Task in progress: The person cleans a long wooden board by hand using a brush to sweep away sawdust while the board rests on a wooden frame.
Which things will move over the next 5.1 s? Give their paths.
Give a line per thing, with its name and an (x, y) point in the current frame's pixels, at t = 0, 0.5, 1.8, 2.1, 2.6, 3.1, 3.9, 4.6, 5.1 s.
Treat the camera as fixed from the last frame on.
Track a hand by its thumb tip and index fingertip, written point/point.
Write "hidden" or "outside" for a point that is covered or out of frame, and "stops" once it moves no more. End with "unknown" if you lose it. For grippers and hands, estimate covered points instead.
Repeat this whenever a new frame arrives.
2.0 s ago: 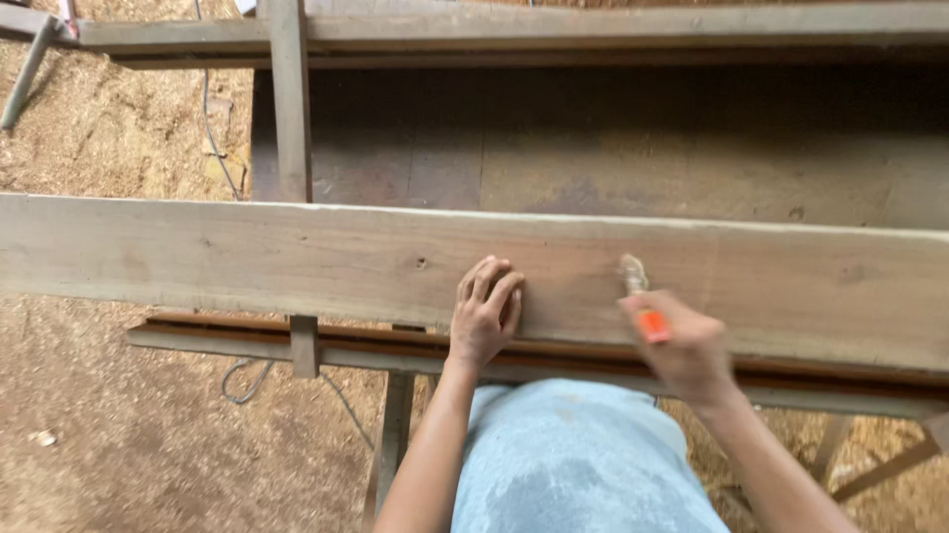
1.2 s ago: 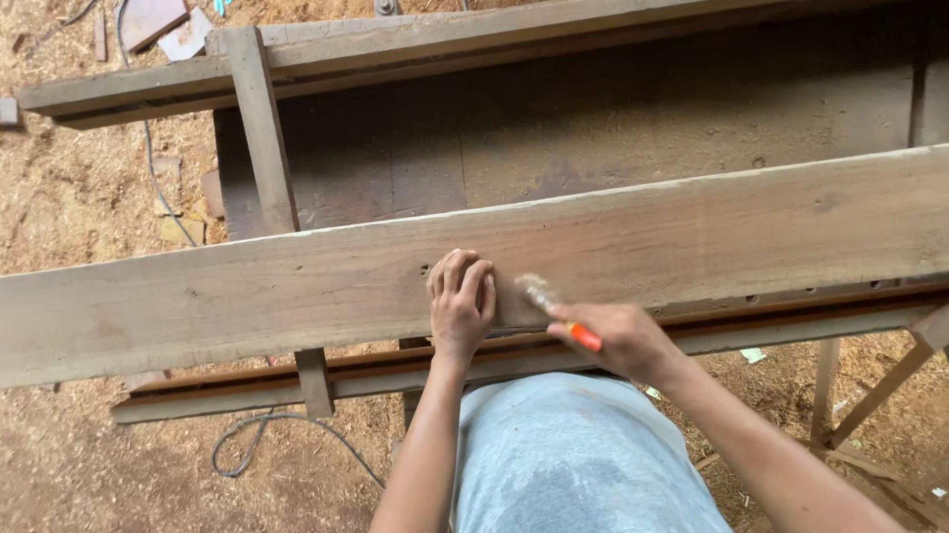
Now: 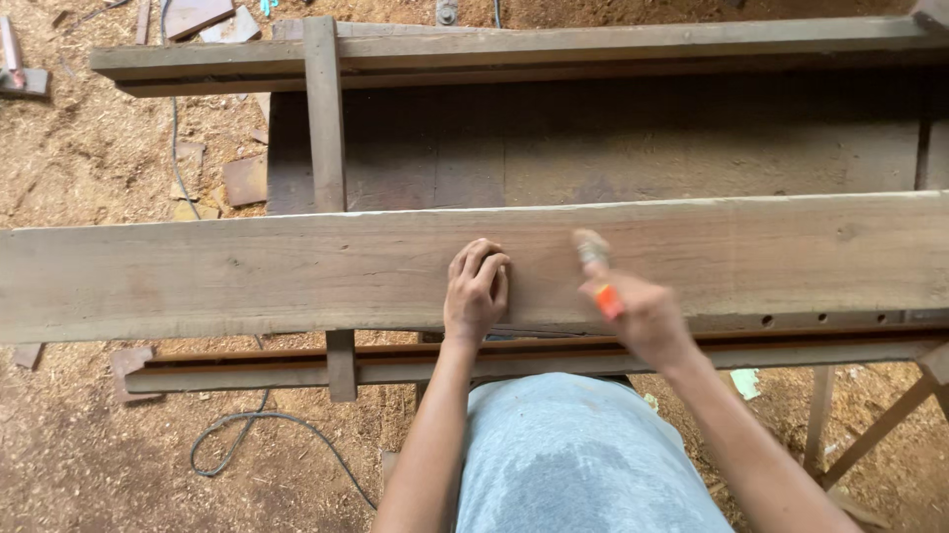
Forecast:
paintbrush with orange-red handle: (599, 275) (628, 311) (635, 352) (706, 357) (693, 374) (728, 379) (810, 385) (872, 377) (891, 377)
left hand: (499, 269)/(501, 262) (498, 264)/(502, 255) (556, 301)/(565, 289) (587, 311)/(594, 277) (592, 315)/(592, 266) (630, 319)/(644, 293) (718, 327)/(737, 315) (765, 334)/(767, 312) (778, 328)/(782, 308)
right hand: (589, 297)/(586, 282) (607, 314)/(601, 312) (633, 365)/(634, 350) (684, 367)/(684, 352) (707, 387)/(697, 378) (719, 390)/(716, 371) (799, 392)/(797, 379) (885, 405)/(870, 389) (876, 383)/(862, 371)

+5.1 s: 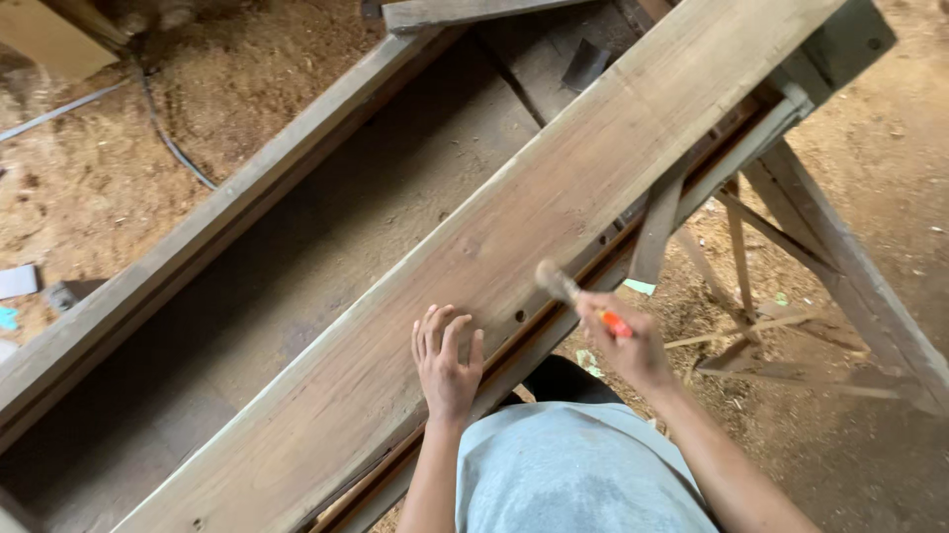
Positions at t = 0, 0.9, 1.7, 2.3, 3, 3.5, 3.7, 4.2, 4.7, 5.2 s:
paintbrush with orange-red handle: (583, 301) (625, 253) (677, 201) (645, 225) (650, 223) (709, 164) (716, 156) (773, 104) (752, 105) (778, 74)
left hand: (479, 333)/(466, 318) (529, 281)/(502, 250) (561, 280)/(518, 243) (572, 261)/(559, 222) (575, 244)/(557, 218) (625, 202)/(614, 173) (642, 187)/(626, 160) (640, 180)/(625, 159) (684, 142)/(678, 120) (699, 100)/(691, 78)
right hand: (571, 319)/(565, 310) (631, 265)/(620, 263) (688, 216)/(673, 212) (657, 227)/(642, 225) (663, 229)/(647, 224) (711, 168)/(697, 165) (730, 158)/(712, 161) (770, 114)/(752, 117) (766, 107)/(750, 110) (793, 72)/(775, 82)

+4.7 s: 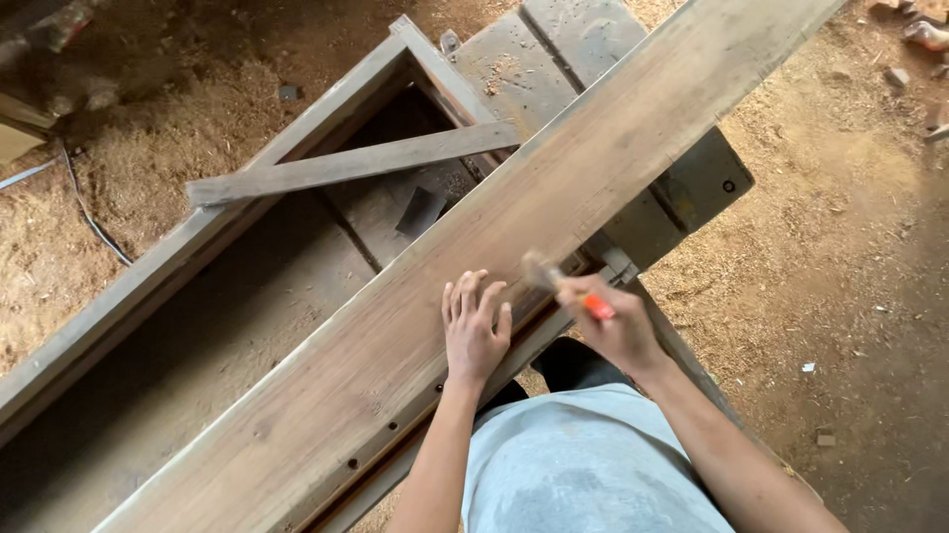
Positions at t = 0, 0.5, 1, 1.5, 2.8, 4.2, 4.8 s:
paintbrush with orange-red handle: (566, 286) (605, 250) (647, 223) (706, 172) (646, 132) (648, 99) (667, 123)
left hand: (507, 305)/(501, 283) (529, 261)/(520, 237) (544, 248)/(531, 226) (585, 220)/(577, 195) (586, 185)/(579, 167) (587, 172)/(581, 151) (580, 170)/(574, 149)
right hand: (574, 295)/(568, 288) (615, 254)/(606, 254) (654, 233)/(643, 229) (694, 172)/(689, 179) (663, 148)/(652, 133) (660, 119)/(657, 114) (667, 117)/(667, 113)

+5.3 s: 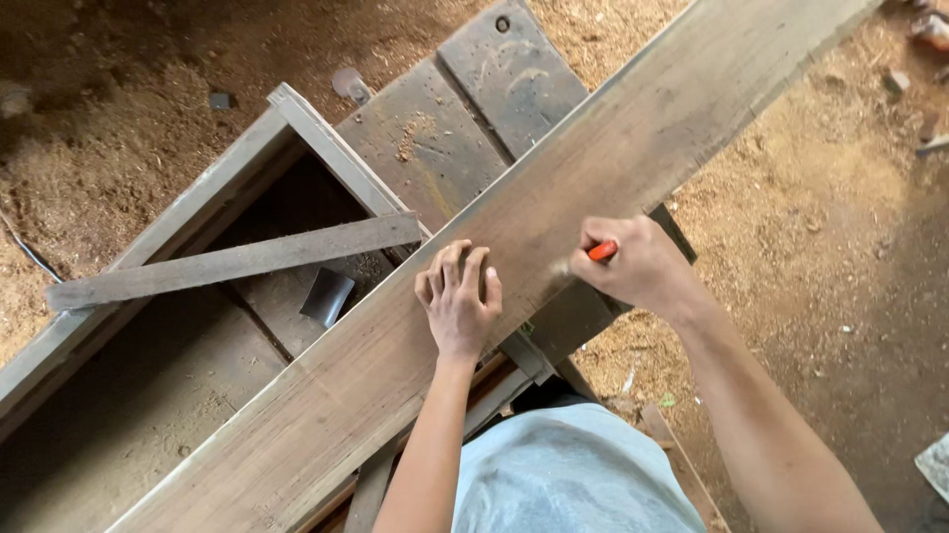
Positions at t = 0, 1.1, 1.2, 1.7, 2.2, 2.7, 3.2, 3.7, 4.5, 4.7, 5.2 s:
paintbrush with orange-red handle: (586, 259) (594, 255) (597, 278) (569, 273) (550, 275) (533, 289) (535, 312) (520, 312) (516, 320) (508, 305) (493, 300)
left hand: (491, 271)/(482, 250) (495, 324)/(489, 305) (495, 323)/(489, 304) (491, 328)/(485, 311) (489, 329)/(483, 312) (489, 327)/(483, 311) (465, 331)/(454, 315) (441, 341)/(430, 328) (428, 354)/(415, 340) (429, 350)/(416, 338) (439, 345)/(427, 333)
right hand: (580, 248)/(591, 250) (608, 265)/(609, 271) (601, 268)/(603, 274) (574, 265)/(577, 272) (552, 267)/(559, 274) (531, 284)/(538, 283) (527, 296)/(537, 301) (520, 304)/(529, 304) (507, 302)/(518, 302) (510, 298)/(520, 298) (503, 307)/(514, 306)

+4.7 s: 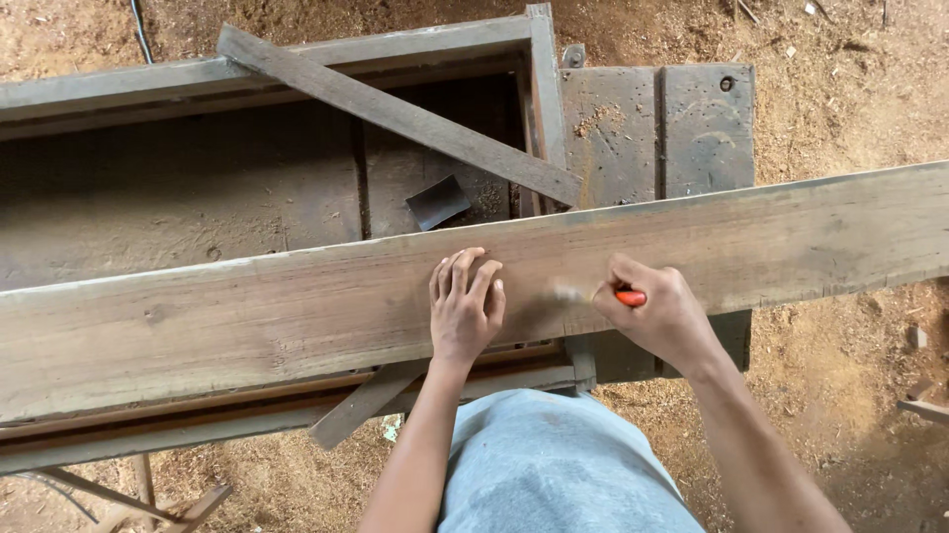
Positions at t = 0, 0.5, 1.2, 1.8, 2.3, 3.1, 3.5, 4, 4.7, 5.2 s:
paintbrush with orange-red handle: (598, 295) (599, 280) (568, 277) (547, 312) (536, 293) (535, 303) (522, 273) (505, 307) (519, 325) (532, 331)
left hand: (497, 285)/(495, 266) (510, 286)/(509, 269) (490, 304)/(491, 278) (482, 308)/(485, 283) (483, 303)/(485, 280) (452, 297)/(447, 273) stops
right hand: (604, 290)/(612, 296) (603, 291)/(614, 297) (571, 284)/(584, 291) (549, 295)/(565, 302) (536, 297)/(539, 290) (533, 299)/(534, 299) (532, 288)/(536, 301) (513, 313)/(511, 313) (520, 332)/(523, 335) (530, 333)/(529, 336)

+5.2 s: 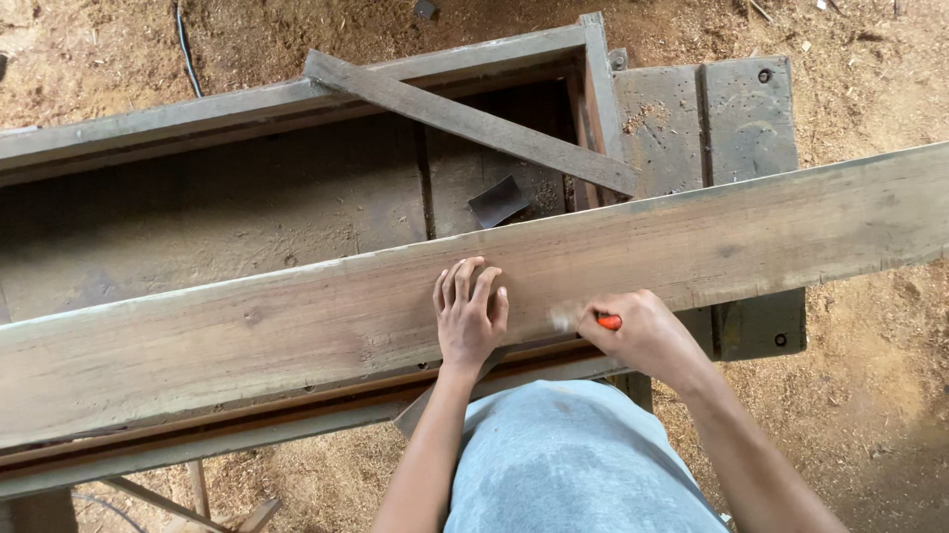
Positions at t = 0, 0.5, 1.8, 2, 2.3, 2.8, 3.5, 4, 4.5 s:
paintbrush with orange-red handle: (584, 318) (577, 285) (518, 357) (592, 348) (566, 359) (536, 371) (437, 395) (484, 385) (412, 387)
left hand: (500, 293)/(494, 272) (501, 302)/(496, 282) (452, 304)/(452, 288) (450, 304)/(449, 290) (455, 308)/(454, 295) (436, 318)/(438, 303) (383, 323)/(388, 314) (389, 326)/(393, 318) (353, 338)/(356, 326)
right hand: (584, 319)/(581, 323) (582, 303)/(574, 287) (531, 381)/(527, 363) (571, 364)/(578, 349) (559, 379)/(561, 355) (538, 394)/(540, 368) (443, 418)/(446, 389) (467, 396)/(470, 375) (408, 413)/(416, 389)

